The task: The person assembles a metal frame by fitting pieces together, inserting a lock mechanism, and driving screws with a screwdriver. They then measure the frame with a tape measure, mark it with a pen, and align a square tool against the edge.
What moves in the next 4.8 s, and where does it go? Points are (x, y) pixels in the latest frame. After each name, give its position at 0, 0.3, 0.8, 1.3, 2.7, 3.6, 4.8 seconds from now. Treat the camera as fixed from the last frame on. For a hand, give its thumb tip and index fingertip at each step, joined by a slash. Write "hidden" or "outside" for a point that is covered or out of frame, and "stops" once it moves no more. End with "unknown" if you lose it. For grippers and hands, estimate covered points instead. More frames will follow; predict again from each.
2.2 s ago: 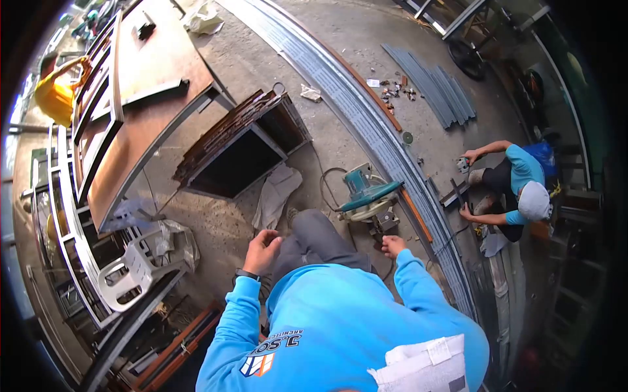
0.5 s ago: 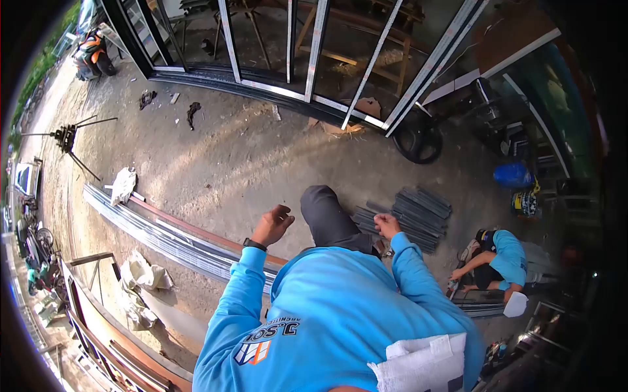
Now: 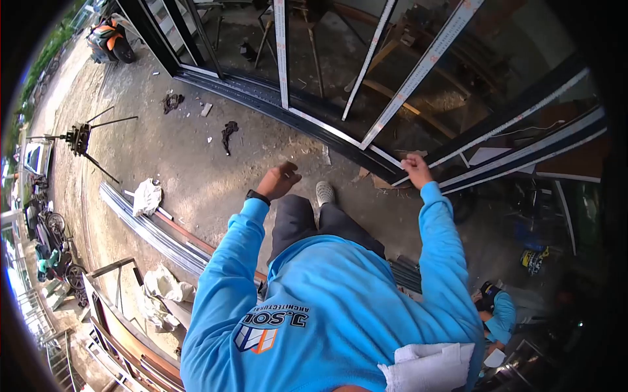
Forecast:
rectangular aluminum frame: (281, 49) (281, 49) (286, 27) (263, 22) (263, 32) (245, 51) (426, 236)
left hand: (299, 176)/(294, 166) (271, 49)/(259, 42) outside outside outside (266, 17)/(261, 13) (422, 344)/(433, 331)
right hand: (403, 161)/(407, 156) (436, 57)/(456, 65) (444, 38)/(457, 54) (431, 23)/(444, 33) (425, 24)/(450, 41) (431, 62)/(447, 79) outside

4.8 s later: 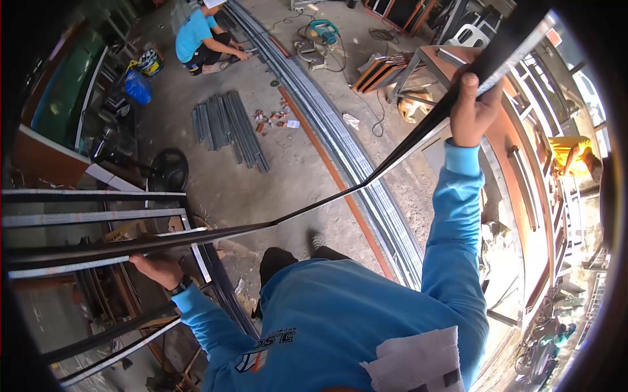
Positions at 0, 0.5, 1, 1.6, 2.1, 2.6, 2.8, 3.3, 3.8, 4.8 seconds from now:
rectangular aluminum frame: (157, 245) outside outside outside outside outside outside outside outside outside
left hand: (130, 259)/(134, 238) outside outside outside outside outside outside outside outside outside
right hand: (465, 73)/(473, 64) (526, 43)/(511, 35) outside outside outside outside outside outside outside outside

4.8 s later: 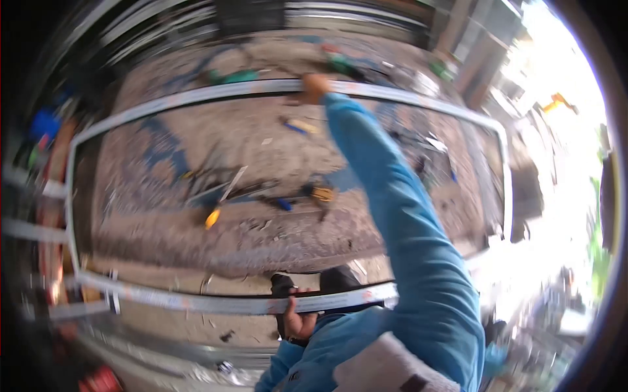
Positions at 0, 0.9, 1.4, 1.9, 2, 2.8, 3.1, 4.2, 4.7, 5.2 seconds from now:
rectangular aluminum frame: (280, 306) (263, 290) (272, 274) (279, 328) (276, 335) (269, 271) (324, 252) stops
yellow tape measure: (322, 194) (322, 194) (322, 194) (322, 194) (322, 194) (322, 194) (322, 194) hidden (321, 194) (326, 218)
blue pen: (293, 127) (293, 127) (293, 127) (293, 127) (293, 127) (293, 127) (293, 127) (291, 129) (357, 250) (367, 240)
left hand: (293, 299)/(295, 292) (214, 262)/(233, 256) (218, 260)/(239, 253) (196, 284)/(213, 277) (195, 284)/(211, 278) (194, 265)/(200, 260) (68, 301)/(56, 295) (227, 247)/(226, 244) (302, 212)/(308, 185) (341, 230)/(342, 206)
right hand: (290, 102)/(306, 88) (262, 121)/(263, 107) (328, 276)/(326, 241) (312, 304)/(307, 278) (307, 307)/(300, 279) (309, 257)/(307, 234) (274, 213)/(277, 203) (301, 139)/(302, 134) (351, 232)/(354, 231) (348, 232)/(354, 224)

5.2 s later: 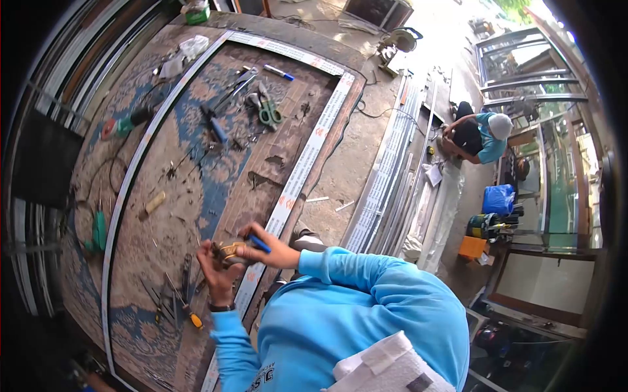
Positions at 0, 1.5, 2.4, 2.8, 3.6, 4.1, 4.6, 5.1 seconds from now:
yellow tape measure: (226, 254) (244, 286) (261, 253) (228, 309) (218, 345) stops
blue pen: (258, 243) (337, 62) (355, 73) (343, 85) (256, 273) (249, 285) stops
left hand: (233, 265)/(218, 243) (244, 269)/(241, 274) (263, 235)/(257, 240) (234, 304)/(227, 305) (222, 339)/(217, 342) stops
right hand: (240, 256)/(241, 238) (332, 70)/(332, 60) (350, 74)/(353, 68) (343, 72)/(339, 73) (242, 275)/(249, 274) (238, 286)/(245, 283) stops

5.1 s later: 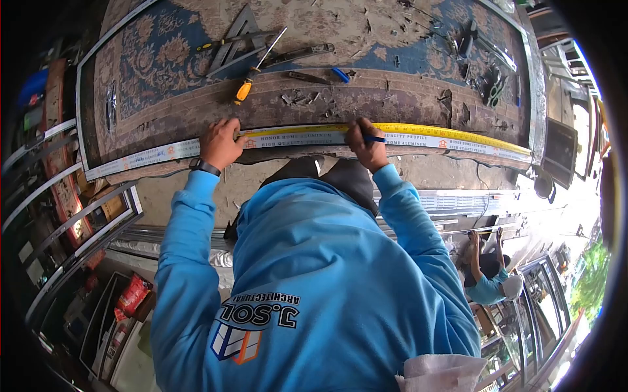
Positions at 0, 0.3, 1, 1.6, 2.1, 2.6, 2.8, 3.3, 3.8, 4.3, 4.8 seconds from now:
yellow tape measure: (234, 135) (232, 134) (215, 136) (216, 136) (207, 155) (224, 153) (201, 118) (194, 106) (188, 94) stops
blue pen: (374, 138) (336, 146) (296, 139) (297, 140) (409, 144) (342, 160) (389, 140) (381, 149) (387, 152) (366, 160) (366, 163)
metal triangle square: (240, 42) (240, 42) (240, 42) (240, 42) (240, 42) (240, 42) (240, 42) (242, 26) (302, 120) (324, 114) (323, 118)
left hand: (243, 137)/(234, 132) (243, 138)/(235, 129) (223, 138)/(217, 131) (222, 138)/(216, 130) (225, 145)/(220, 137) (249, 151)/(245, 135) (215, 111)/(196, 92) (231, 45)/(225, 43) (282, 157)/(280, 153) (308, 149)/(309, 132) (298, 151)/(294, 146)
right hand: (350, 126)/(351, 130) (309, 132)/(312, 134) (273, 127)/(280, 131) (275, 129)/(281, 131) (390, 121)/(393, 115) (313, 133)/(310, 119) (364, 107)/(364, 99) (365, 121)/(366, 117) (380, 132)/(381, 128) (353, 147)/(360, 141) (353, 149)/(359, 143)

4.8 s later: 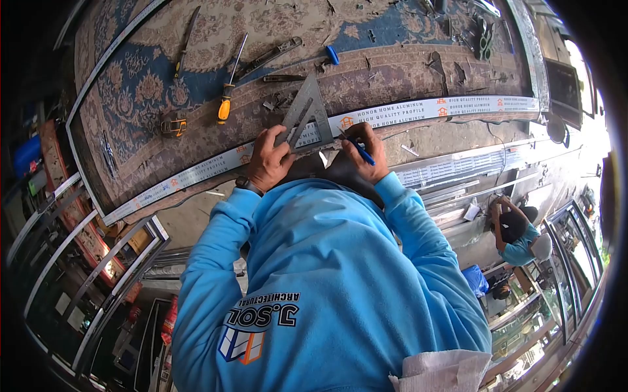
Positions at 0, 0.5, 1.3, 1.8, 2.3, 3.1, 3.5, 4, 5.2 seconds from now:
rectangular aluminum frame: (304, 134) (304, 134) (304, 134) (304, 134) (304, 134) (304, 134) (304, 134) (304, 134) (316, 145)
blue pen: (362, 153) (357, 147) (357, 150) (357, 160) (283, 163) (278, 165) (326, 175) (360, 149) (243, 88)
metal triangle square: (308, 116) (307, 115) (307, 116) (233, 142) (242, 140) (242, 137) (220, 120) (195, 74) (195, 74)
left hand: (291, 156)/(286, 153) (290, 157)/(286, 152) (290, 156)/(286, 154) (225, 178)/(220, 177) (226, 177)/(221, 176) (227, 178)/(221, 177) (207, 167)/(199, 169) (212, 132)/(205, 128) (215, 157)/(209, 152)
right hand: (345, 142)/(350, 134) (341, 138)/(346, 129) (342, 140)/(345, 135) (337, 152)/(336, 145) (263, 157)/(265, 149) (260, 159)/(263, 155) (309, 159)/(306, 163) (348, 135)/(337, 141) (337, 127)/(338, 129)

